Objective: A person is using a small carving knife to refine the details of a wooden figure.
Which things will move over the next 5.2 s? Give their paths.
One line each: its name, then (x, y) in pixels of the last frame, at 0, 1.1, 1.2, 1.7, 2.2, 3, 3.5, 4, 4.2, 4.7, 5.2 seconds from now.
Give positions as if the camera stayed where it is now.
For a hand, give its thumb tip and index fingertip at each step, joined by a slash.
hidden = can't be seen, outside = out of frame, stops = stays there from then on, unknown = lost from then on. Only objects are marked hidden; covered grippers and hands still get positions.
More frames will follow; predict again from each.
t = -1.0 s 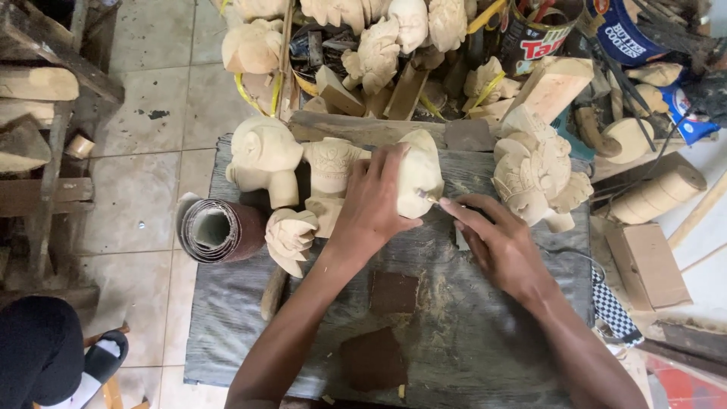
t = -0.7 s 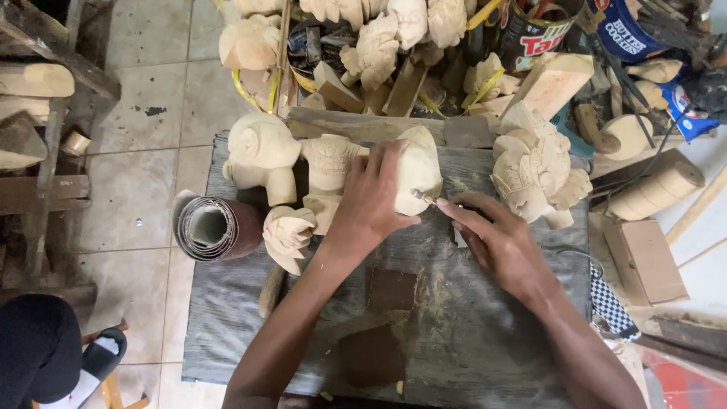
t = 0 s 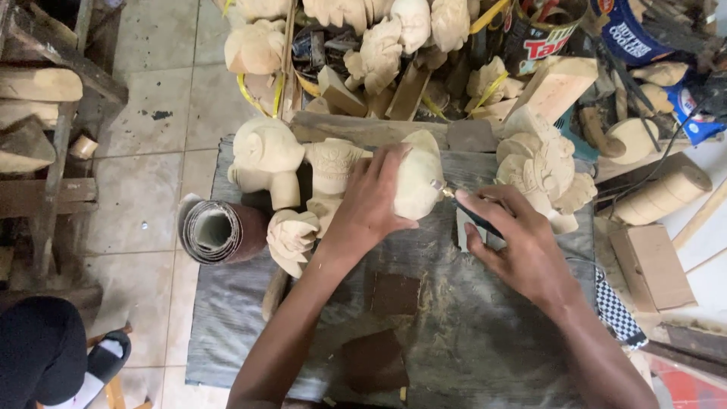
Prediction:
small black-handled rotary carving tool: (468, 208) (449, 189) (449, 189) (453, 191) (451, 193) (450, 200) (454, 194) (445, 202) (442, 206) (448, 203) (451, 196)
right hand: (470, 224)/(460, 192) (464, 208)/(451, 196) (464, 208)/(451, 196) (464, 207)/(451, 197) (463, 209)/(447, 195) (466, 216)/(447, 199) (469, 211)/(451, 194) (460, 215)/(440, 200) (459, 218)/(439, 203) (463, 217)/(442, 201) (466, 212)/(446, 193)

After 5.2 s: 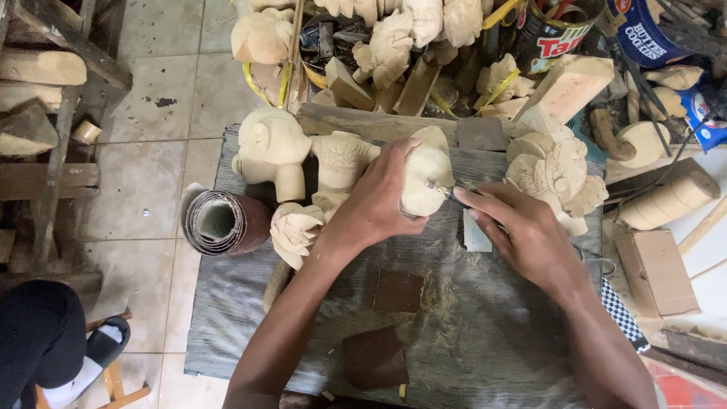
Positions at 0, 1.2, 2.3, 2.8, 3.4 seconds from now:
small black-handled rotary carving tool: (461, 194) (457, 201) (454, 180) (465, 173) (457, 181)
right hand: (476, 211)/(456, 191) (473, 218)/(453, 199) (470, 201)/(447, 176) (475, 187)/(457, 171) (467, 195)/(443, 179)

